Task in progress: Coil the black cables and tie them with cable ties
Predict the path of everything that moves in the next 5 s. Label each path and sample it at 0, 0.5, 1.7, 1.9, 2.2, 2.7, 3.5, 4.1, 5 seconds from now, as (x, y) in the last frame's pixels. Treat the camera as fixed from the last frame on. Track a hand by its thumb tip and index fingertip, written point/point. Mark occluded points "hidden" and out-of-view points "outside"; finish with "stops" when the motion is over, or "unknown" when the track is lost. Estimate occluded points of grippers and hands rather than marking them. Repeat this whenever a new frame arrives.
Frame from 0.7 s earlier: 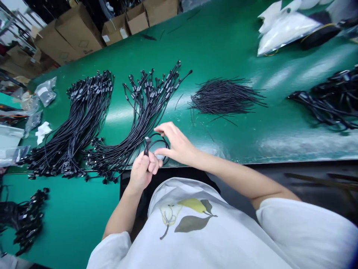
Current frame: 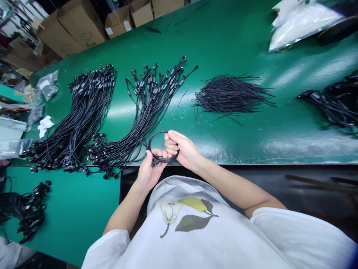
black cable with grey label: (162, 147) (161, 149) (172, 161) (175, 160) (177, 157) (155, 145) (168, 164) (170, 182) (175, 184)
left hand: (145, 145)/(155, 155) (146, 147)/(154, 159) (173, 165)/(179, 174) (178, 162)/(182, 171) (182, 157)/(184, 166) (152, 136)/(158, 141) (173, 165)/(172, 171) (173, 175)/(179, 183) (180, 177)/(186, 187)
right hand: (168, 132)/(168, 141) (166, 133)/(167, 142) (164, 133)/(161, 145) (166, 131)/(165, 144) (167, 131)/(166, 143) (157, 150)/(156, 147) (170, 159)/(172, 157) (178, 174)/(178, 166) (186, 176)/(183, 173)

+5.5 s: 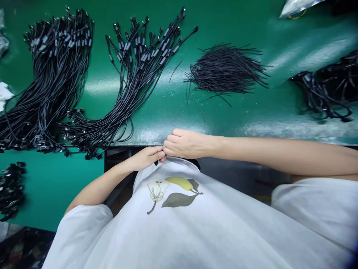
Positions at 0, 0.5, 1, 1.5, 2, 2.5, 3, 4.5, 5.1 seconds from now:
black cable with grey label: (158, 159) (155, 119) (158, 124) (161, 127) (140, 126) (126, 129) (154, 145) (105, 119) (148, 134)
left hand: (169, 153)/(166, 161) (156, 119)/(159, 125) (161, 130)/(164, 136) (156, 128)/(163, 129) (120, 113)/(125, 124) (105, 122)/(109, 126) (137, 138)/(134, 119) (48, 126)/(57, 118) (142, 142)/(147, 151)
right hand: (165, 151)/(170, 149) (160, 147)/(161, 117) (164, 134)/(158, 120) (172, 116)/(167, 113) (184, 119)/(177, 113) (162, 107)/(160, 107) (139, 131)/(131, 131) (180, 123)/(175, 122) (147, 134)/(150, 128)

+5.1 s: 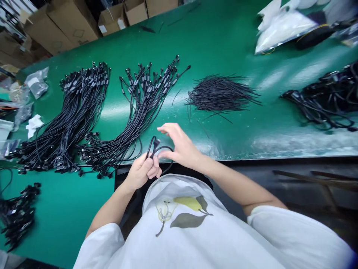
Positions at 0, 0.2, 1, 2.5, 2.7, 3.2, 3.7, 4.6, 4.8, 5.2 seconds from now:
black cable with grey label: (158, 152) (159, 154) (156, 155) (161, 147) (147, 143) (156, 147) (175, 191) (165, 155) (169, 153) (172, 144)
thin black cable tie: hidden hidden hidden hidden hidden hidden hidden (254, 89) (251, 94) (170, 150)
left hand: (153, 158)/(158, 167) (151, 152)/(156, 164) (159, 161)/(162, 155) (161, 146)/(163, 155) (145, 138)/(149, 143) (156, 149)/(158, 157) (173, 193)/(168, 192) (165, 156)/(166, 162) (171, 153)/(173, 157) (170, 149)/(173, 144)
right hand: (158, 152)/(159, 146) (159, 145)/(164, 152) unknown

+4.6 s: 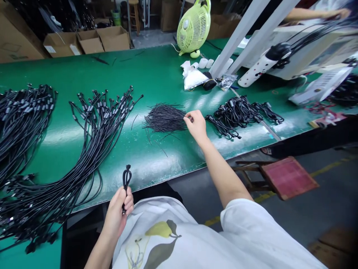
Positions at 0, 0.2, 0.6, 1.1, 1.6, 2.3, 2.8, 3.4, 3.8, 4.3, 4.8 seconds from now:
black cable with grey label: (126, 187) (130, 184) (132, 172) (133, 178) (132, 172) (106, 200) (117, 185) (133, 167) (230, 122) hidden hidden
bunch of long black cables: (89, 157) (89, 157) (89, 157) (89, 157) (89, 157) (89, 157) (89, 157) (89, 157) (89, 157) (89, 157) (78, 149)
thin black cable tie: (186, 117) (185, 122) (131, 180) hidden hidden (107, 196) (118, 184) (136, 168) hidden hidden hidden
left hand: (126, 189)/(129, 195) (131, 185)/(136, 186) (131, 179)/(135, 171) (130, 192)/(134, 181) (130, 193)/(126, 170) (101, 181)/(113, 182) (118, 184)/(127, 178) (139, 174)/(139, 164) (107, 187)/(104, 176) (90, 173)/(84, 163) (66, 195)/(56, 180)
right hand: (187, 118)/(186, 118) (182, 123)/(180, 124) (134, 187)/(134, 188) (129, 195)/(129, 196) (128, 184)/(132, 185) (116, 193)/(119, 196) (119, 183)/(125, 189) (144, 176)/(141, 160) (225, 121)/(224, 120) (135, 160)/(131, 159) (93, 129)/(91, 128)

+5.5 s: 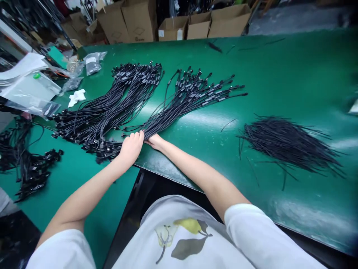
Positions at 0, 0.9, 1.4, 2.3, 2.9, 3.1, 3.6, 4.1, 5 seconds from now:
black cable with grey label: hidden hidden hidden hidden hidden (119, 155) (110, 121) (103, 125) (191, 173)
thin black cable tie: hidden hidden hidden (158, 178) (80, 186) stops
left hand: (139, 140)/(142, 131) (120, 140)/(122, 135) (117, 143)/(115, 136) (142, 185)/(145, 181) (107, 163)/(109, 161) (95, 173)/(99, 171) (74, 189)/(77, 190) (76, 184)/(87, 191) (187, 175)/(190, 169)

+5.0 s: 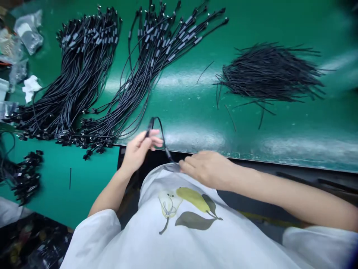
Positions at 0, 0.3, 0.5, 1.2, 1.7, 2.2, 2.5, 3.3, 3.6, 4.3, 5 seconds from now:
black cable with grey label: (159, 136) (174, 148) (173, 149) (177, 166) (168, 176) (188, 172) (181, 155) (184, 141) (171, 163) (176, 145) (172, 148)
thin black cable tie: hidden hidden hidden hidden hidden hidden (298, 86) (181, 148) hidden hidden (174, 147)
left hand: (150, 139)/(157, 132) (168, 156)/(170, 163) (165, 154)/(170, 165) (177, 170)/(182, 176) (177, 162)/(175, 174) (181, 175)/(176, 178) (177, 155)/(177, 162) (183, 146)/(183, 136) (179, 156)/(182, 159) (176, 163)/(176, 142) (162, 141)/(178, 154)
right hand: (182, 168)/(184, 165) (175, 148)/(178, 144) (178, 138)/(178, 148) (174, 140)/(169, 150) (178, 163)/(173, 158) (196, 177)/(191, 176) (300, 90)/(284, 93) (186, 155)/(181, 153) (179, 166)/(175, 163) (176, 154)/(177, 154) (178, 150)/(177, 151)

